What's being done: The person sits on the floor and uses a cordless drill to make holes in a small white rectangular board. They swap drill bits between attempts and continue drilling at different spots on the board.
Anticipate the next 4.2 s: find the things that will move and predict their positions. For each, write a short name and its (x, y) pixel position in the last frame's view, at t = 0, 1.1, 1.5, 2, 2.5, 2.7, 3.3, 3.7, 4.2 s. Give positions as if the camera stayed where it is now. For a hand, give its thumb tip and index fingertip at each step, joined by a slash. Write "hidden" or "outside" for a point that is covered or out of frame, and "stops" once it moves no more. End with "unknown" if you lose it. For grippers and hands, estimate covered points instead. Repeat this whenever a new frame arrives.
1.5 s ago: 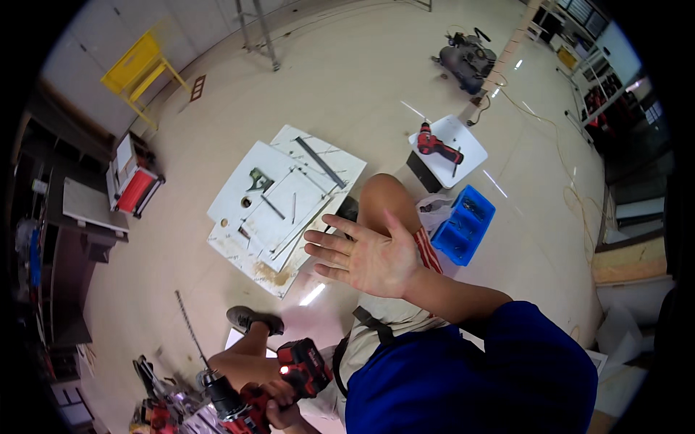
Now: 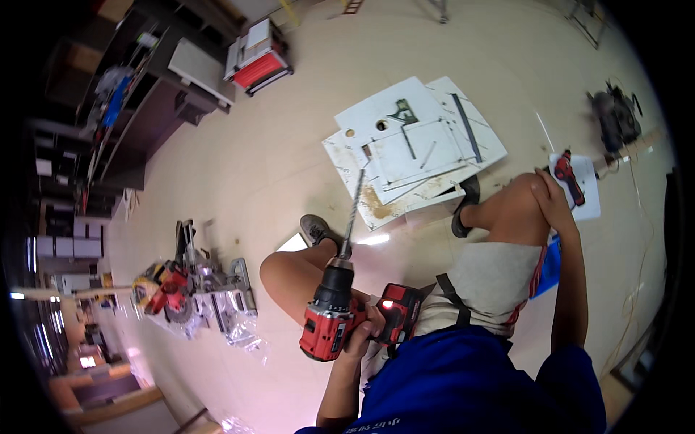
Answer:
red and black DEVON cordless drill: (342, 317) (395, 321) (383, 317) (396, 299) (381, 285) (395, 273) (414, 282) (418, 288) (424, 293)
long steel drill bit: (354, 209) (417, 224) (414, 224) (405, 207) (410, 202) (411, 198) (435, 210) (443, 221) (439, 217)
left hand: (371, 324)/(369, 295) (387, 302)/(384, 293) (397, 298)/(387, 285) (385, 292)/(382, 281) (377, 277)/(386, 275) (383, 281)/(376, 271) (413, 299)/(408, 269) (417, 303)/(413, 273) (407, 302)/(400, 280)
right hand: (536, 188)/(537, 174) (408, 278)/(416, 288) (418, 293)/(414, 295) (401, 266)/(402, 276) (407, 270)/(397, 272) (408, 243)/(410, 264) (419, 260)/(422, 275) (421, 264)/(420, 278) (431, 238)/(433, 252)

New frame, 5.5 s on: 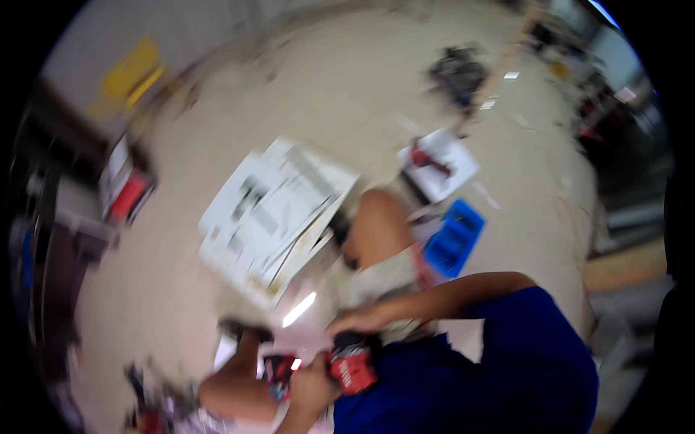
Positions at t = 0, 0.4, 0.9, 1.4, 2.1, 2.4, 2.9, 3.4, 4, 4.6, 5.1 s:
red and black DEVON cordless drill: (350, 367) (367, 378) (345, 361) (351, 365) (340, 378) (349, 392) (347, 376) (339, 374) (334, 382) (335, 374) (352, 380)
long steel drill bit: hidden (349, 296) (325, 291) (330, 295) (326, 294) (326, 279) (326, 280) (323, 284) hidden hidden hidden
left hand: (339, 375)/(325, 354) (361, 383)/(343, 359) (325, 371)/(318, 358) (324, 374)/(319, 355) (326, 383)/(315, 359) (338, 386)/(326, 364) (338, 364)/(331, 355) (343, 361)/(323, 354) (340, 380)/(326, 359) (345, 377)/(328, 359) (353, 386)/(340, 367)
right hand: (323, 335)/(334, 346) (344, 345)/(344, 343) (331, 328)/(349, 340) (326, 333)/(341, 342) (320, 283)/(323, 306) (321, 282)/(332, 305) (312, 320)/(307, 328) (312, 330)/(303, 327) (366, 355)/(341, 345) (340, 349)/(323, 344) (379, 357)/(358, 357)

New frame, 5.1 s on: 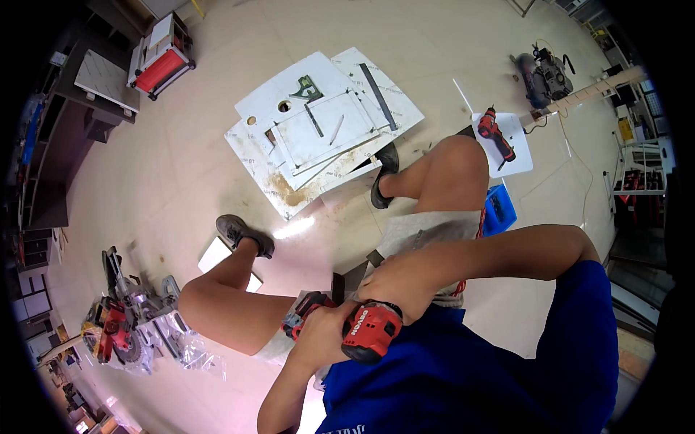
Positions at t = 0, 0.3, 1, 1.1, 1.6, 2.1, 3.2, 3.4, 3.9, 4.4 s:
red and black DEVON cordless drill: (368, 329) (377, 333) (367, 331) (367, 331) (356, 329) (362, 337) (355, 354) (351, 344) (340, 353) (332, 370)
long steel drill bit: hidden hidden hidden hidden (386, 221) (369, 226) (356, 226) (355, 221) (347, 225) (343, 238)
left hand: (367, 336)/(360, 310) (374, 338)/(365, 308) (369, 336)/(358, 309) (369, 336)/(357, 309) (366, 332)/(353, 305) (349, 319)/(341, 303) (345, 318)/(342, 309) (345, 314)/(337, 303) (339, 316)/(341, 309) (342, 324)/(334, 314)
right hand: (407, 313)/(382, 304) (399, 311)/(386, 300) (395, 309)/(382, 298) (394, 307)/(380, 299) (381, 300)/(353, 291) (351, 270)/(346, 269) (356, 299)/(377, 296) (351, 305)/(347, 295) (357, 285)/(324, 247) (384, 234)/(329, 235)

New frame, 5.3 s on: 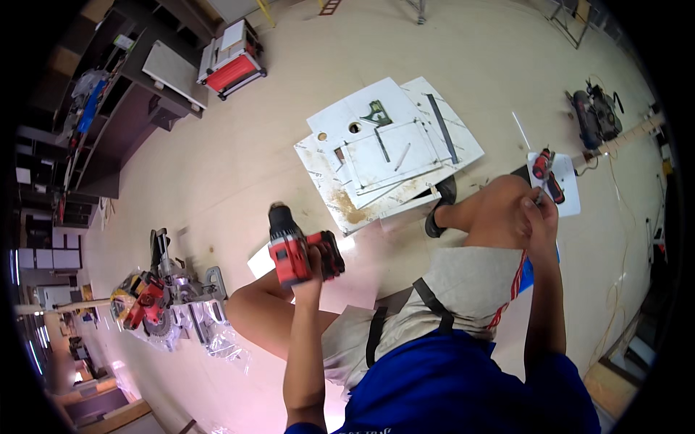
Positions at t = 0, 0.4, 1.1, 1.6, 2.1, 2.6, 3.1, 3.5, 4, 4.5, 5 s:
red and black DEVON cordless drill: (293, 252) (275, 207) (269, 212) stops
long steel drill bit: (538, 200) hidden hidden hidden hidden (224, 233) (121, 287) (91, 157) (92, 148) (93, 143) hidden
left hand: (314, 248)/(313, 245) (291, 211)/(283, 214) (288, 216)/(285, 219) (294, 233)/(294, 244) (260, 164)/(295, 174) (199, 191)/(221, 192) (111, 268)/(115, 266) (93, 149)/(93, 151) (118, 206)/(122, 212) (95, 138)/(95, 141) (90, 133)/(91, 131)
right hand: (525, 198)/(524, 201) (496, 202)/(498, 208) (340, 222)/(343, 224) (282, 234)/(283, 239) (298, 217)/(292, 216) (509, 313)/(505, 314) (402, 294)/(412, 289) (345, 183)/(350, 187) (263, 35)/(267, 38) (161, 21)/(164, 22) (121, 7)/outside

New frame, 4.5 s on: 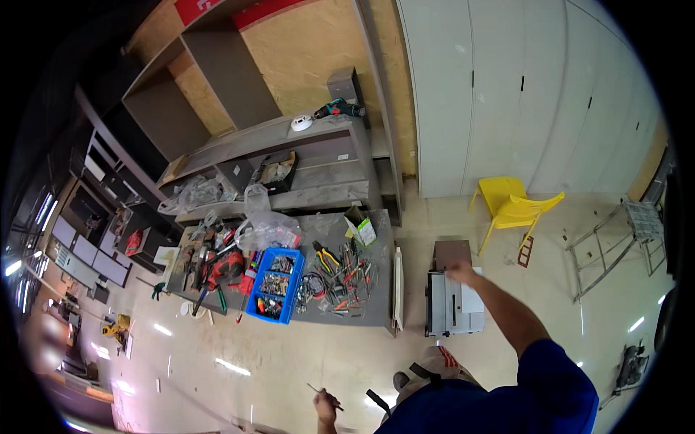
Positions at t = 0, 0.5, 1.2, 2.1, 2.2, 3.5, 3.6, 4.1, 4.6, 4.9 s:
teal and black cordless drill: (338, 109) (344, 105) (352, 117) outside outside hidden hidden hidden hidden hidden
short drill bit: hidden (315, 115) (387, 78) outside outside hidden hidden hidden hidden hidden
left hand: (325, 389)/(328, 395) (330, 395)/(338, 399) (308, 294)/(308, 292) outside outside unknown
right hand: (451, 270)/(452, 270) (358, 123)/(364, 105) (372, 171)/(367, 167) outside outside unknown

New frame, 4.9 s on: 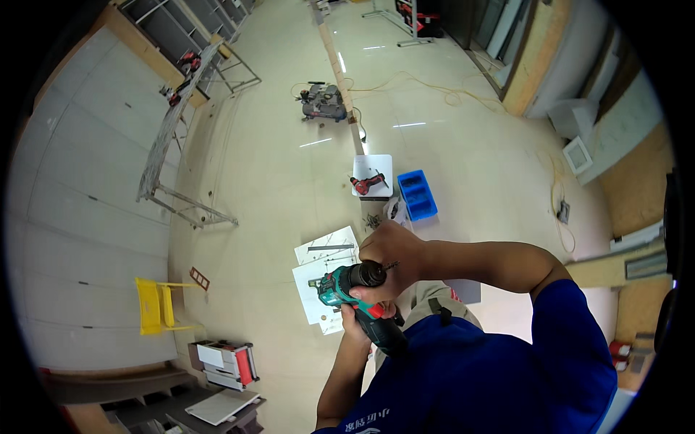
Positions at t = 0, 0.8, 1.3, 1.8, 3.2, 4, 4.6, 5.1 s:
teal and black cordless drill: (351, 288) (328, 267) (350, 349) (373, 348) (377, 290) (447, 274) (445, 282) (445, 282)
short drill bit: (391, 266) (370, 303) (358, 324) (336, 283) hidden hidden hidden hidden
left hand: (338, 308)/(376, 295) (325, 283)/(338, 251) (348, 366)/(365, 337) (372, 360)/(382, 344) (398, 292)/(387, 300) (415, 307)/(427, 299) (406, 302)/(417, 296) (405, 301)/(417, 298)
right hand: (360, 297)/(385, 271) (320, 230)/(288, 214) (312, 270)/(304, 264) (331, 283)/(335, 283) (398, 301)/(368, 285) (434, 272)/(434, 281) (439, 283)/(430, 282) (438, 283)/(430, 283)

